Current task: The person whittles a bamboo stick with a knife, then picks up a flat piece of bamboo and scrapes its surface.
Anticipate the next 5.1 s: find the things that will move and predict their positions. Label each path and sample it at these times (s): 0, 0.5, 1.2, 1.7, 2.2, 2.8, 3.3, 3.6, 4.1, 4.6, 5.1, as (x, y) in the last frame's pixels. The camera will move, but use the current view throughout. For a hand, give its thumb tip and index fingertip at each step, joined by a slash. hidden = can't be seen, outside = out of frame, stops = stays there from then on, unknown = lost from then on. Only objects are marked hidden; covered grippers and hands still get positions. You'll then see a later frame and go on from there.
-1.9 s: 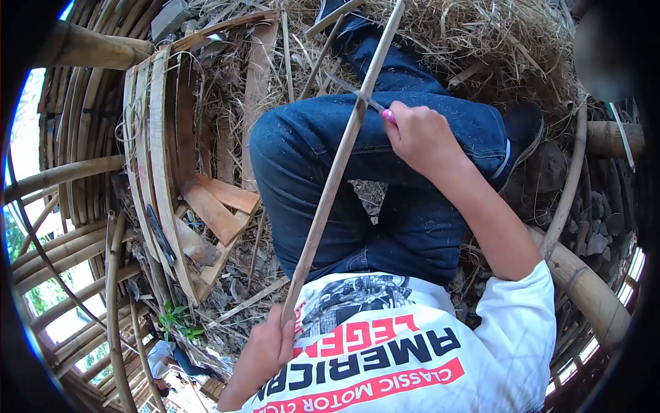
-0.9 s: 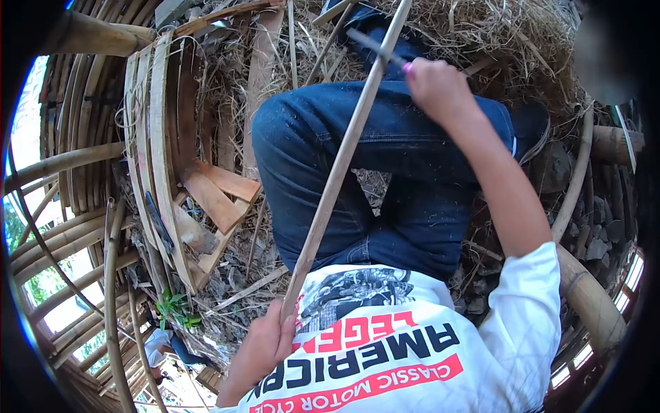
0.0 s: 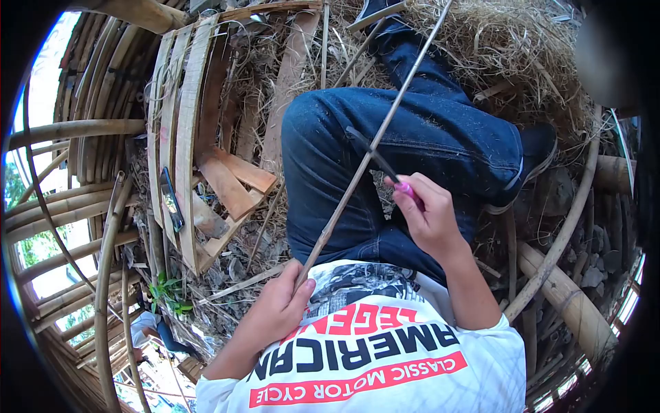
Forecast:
long flat bamboo strip: (375, 141) (385, 137) (384, 144) (382, 149) (381, 152) (380, 157) (374, 165) (379, 166) (374, 175) (372, 179) (366, 176)
knife with pink handle: (390, 172) (395, 159) (387, 162) (388, 175) (394, 162) (362, 215) (362, 215) (364, 220) (353, 208) (369, 199) (364, 197)
left hand: (313, 280)/(303, 281) (317, 284)/(301, 281) (316, 283)/(301, 278) (314, 285)/(300, 280) (317, 280)/(304, 274) (318, 281)/(307, 271) (315, 283)/(306, 269) (316, 286)/(308, 274) (320, 284)/(313, 271) (312, 287)/(306, 275) (311, 284)/(301, 276)
right hand: (403, 184)/(397, 178) (409, 160)/(409, 172) (404, 164)/(405, 173) (397, 182)/(403, 186) (399, 174)/(409, 177) (366, 222)/(390, 223) (364, 225)/(389, 229) (367, 230)/(391, 233) (357, 219)/(382, 219) (368, 207)/(393, 208) (369, 204)/(392, 205)

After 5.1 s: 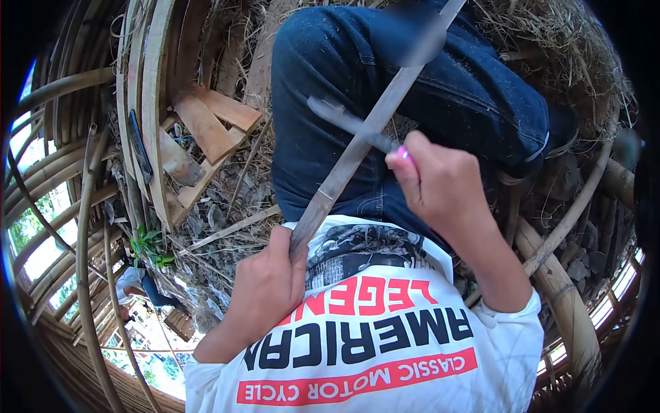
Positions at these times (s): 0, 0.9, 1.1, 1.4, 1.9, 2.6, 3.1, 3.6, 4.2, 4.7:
long flat bamboo strip: (379, 116) (409, 102) (410, 100) (408, 103) (393, 111) (379, 123) (381, 132) (376, 136) (376, 115) (392, 95)
knife with pink handle: (381, 141) (385, 138) (388, 139) (383, 134) (385, 142) (385, 154) (395, 167) (396, 115) (439, 119) (396, 148)
left hand: (301, 249)/(289, 239) (331, 232)/(333, 247) (333, 228)/(332, 239) (334, 233)/(320, 236) (324, 236)/(308, 240) (321, 243)/(306, 241) (321, 249)/(305, 246) (318, 248)/(304, 246) (325, 266)/(311, 231) (328, 278)/(304, 254)
right hand: (388, 152)/(414, 156) (385, 149)/(415, 157) (390, 151)/(419, 159) (385, 149)/(415, 158) (387, 154)/(412, 164) (383, 171)/(407, 174) (393, 179)/(417, 182) (394, 132)/(417, 138) (441, 140)/(441, 146) (401, 166)/(410, 163)

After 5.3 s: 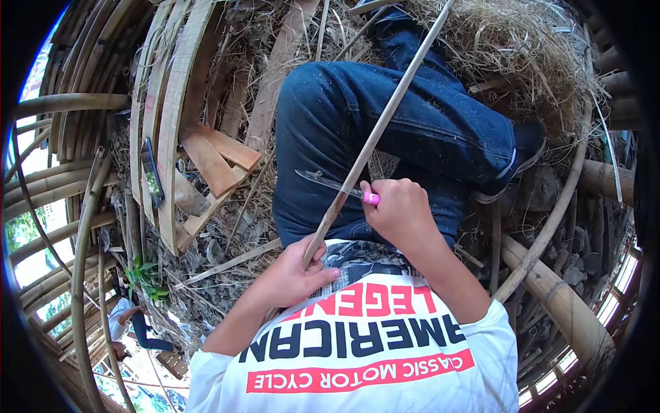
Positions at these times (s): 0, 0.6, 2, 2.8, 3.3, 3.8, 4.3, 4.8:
long flat bamboo strip: (382, 124) (374, 144) (363, 177) (358, 172) (356, 170) (353, 171) (356, 177) (346, 181)
knife with pink handle: (353, 192) (361, 207) (364, 196) (343, 200) (352, 199) (347, 189) (354, 192) (344, 186)
right hand: (365, 185)/(375, 198) (373, 198)/(382, 212) (378, 187)/(386, 198) (357, 206)/(367, 208) (365, 195)/(373, 203) (361, 188)/(368, 196) (368, 190)/(373, 192) (357, 185)/(364, 188)

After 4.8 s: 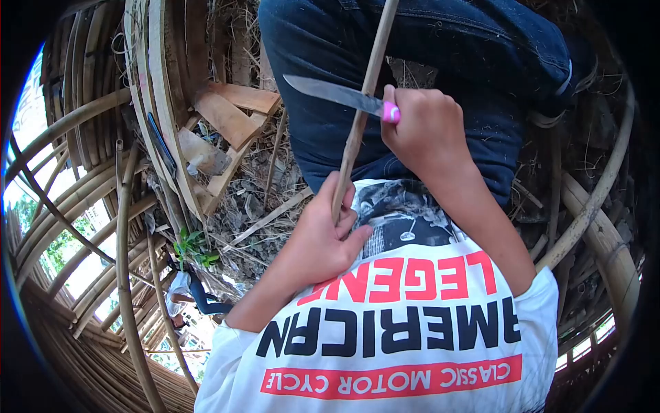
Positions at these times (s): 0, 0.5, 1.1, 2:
long flat bamboo strip: (366, 97) (362, 106) (381, 114) (351, 108)
knife with pink handle: (366, 104) (364, 100) (388, 113) (419, 77)
left hand: (368, 229)/(353, 203) (365, 234)/(347, 207) (371, 248)/(357, 220) (360, 255)/(341, 217)
right hand: (383, 100)/(395, 105) (381, 98)/(394, 95) (405, 109)/(415, 104) (423, 95)/(431, 106)

